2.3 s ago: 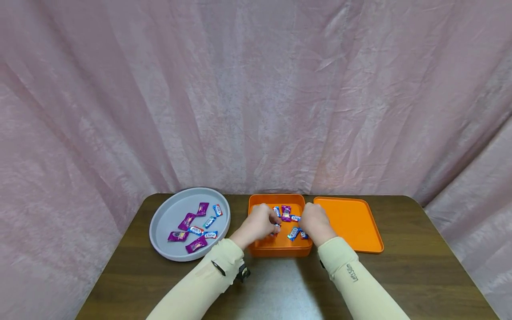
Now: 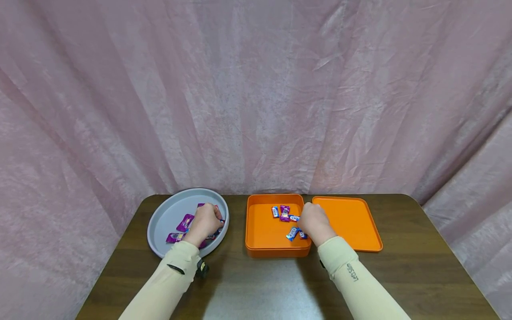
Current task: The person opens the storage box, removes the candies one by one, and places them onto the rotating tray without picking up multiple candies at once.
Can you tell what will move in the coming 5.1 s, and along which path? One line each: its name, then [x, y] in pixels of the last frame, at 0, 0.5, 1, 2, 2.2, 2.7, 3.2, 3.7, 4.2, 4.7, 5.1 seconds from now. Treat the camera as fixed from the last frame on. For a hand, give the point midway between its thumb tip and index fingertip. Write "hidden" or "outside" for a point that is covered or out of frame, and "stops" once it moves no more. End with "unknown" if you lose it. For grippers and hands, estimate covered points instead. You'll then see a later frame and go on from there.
blue and white wrapped candy: [292, 233] [292, 233] [292, 233] hidden hidden hidden hidden hidden [288, 235] [284, 228] [277, 220]
left hand: [219, 222] [219, 217] [245, 202] [301, 243] [301, 243] [292, 232] [291, 231] [289, 231] [285, 236] [283, 231] [275, 222]

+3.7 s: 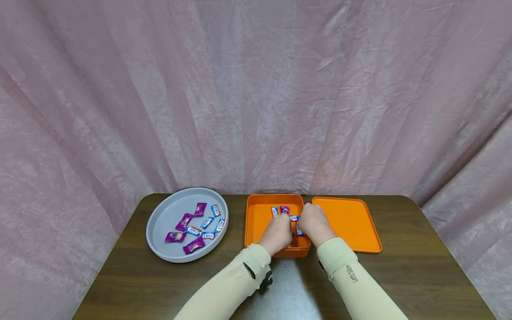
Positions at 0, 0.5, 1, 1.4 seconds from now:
blue and white wrapped candy: hidden [288, 235] [284, 228] [276, 221]
left hand: [288, 232] [285, 236] [283, 232] [275, 222]

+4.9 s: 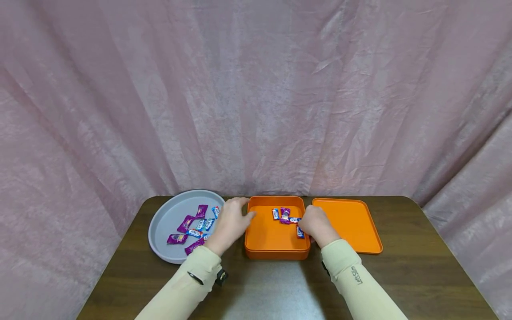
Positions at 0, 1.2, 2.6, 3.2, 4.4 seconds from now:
purple wrapped candy: [285, 215] hidden [282, 226] [279, 226] [248, 195]
left hand: [251, 205] [289, 215] [278, 224] [273, 223] [248, 196]

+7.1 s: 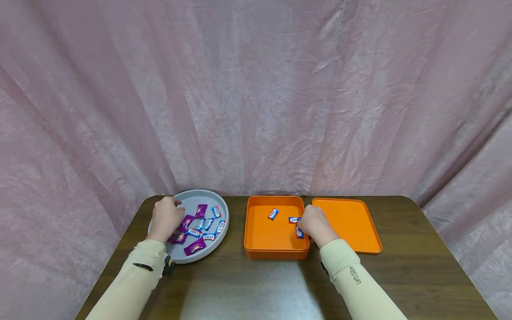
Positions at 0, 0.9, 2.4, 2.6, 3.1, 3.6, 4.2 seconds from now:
blue and white wrapped candy: [274, 214] [274, 214] hidden hidden hidden [273, 210] [240, 188]
left hand: [181, 204] [265, 191] [277, 223] [276, 221] [273, 217] [269, 213] [241, 190]

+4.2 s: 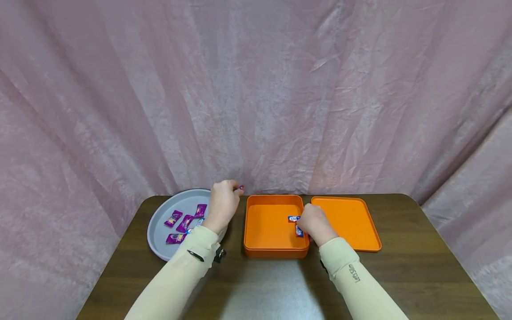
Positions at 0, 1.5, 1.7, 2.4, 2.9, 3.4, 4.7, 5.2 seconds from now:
blue and white wrapped candy: [239, 188] [210, 210] stops
left hand: [240, 189] [206, 209] [205, 207] [267, 207] [292, 229] [294, 227] [268, 223] [270, 228]

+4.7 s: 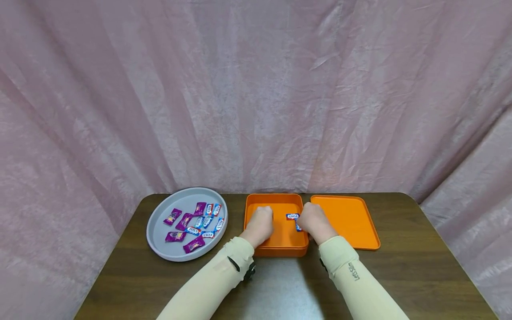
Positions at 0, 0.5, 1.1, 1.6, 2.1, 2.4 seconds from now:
blue and white wrapped candy: hidden hidden [270, 217] [262, 210] [249, 200] [241, 198]
left hand: [268, 221] [270, 226] [270, 217] [262, 210] [250, 199] [241, 197]

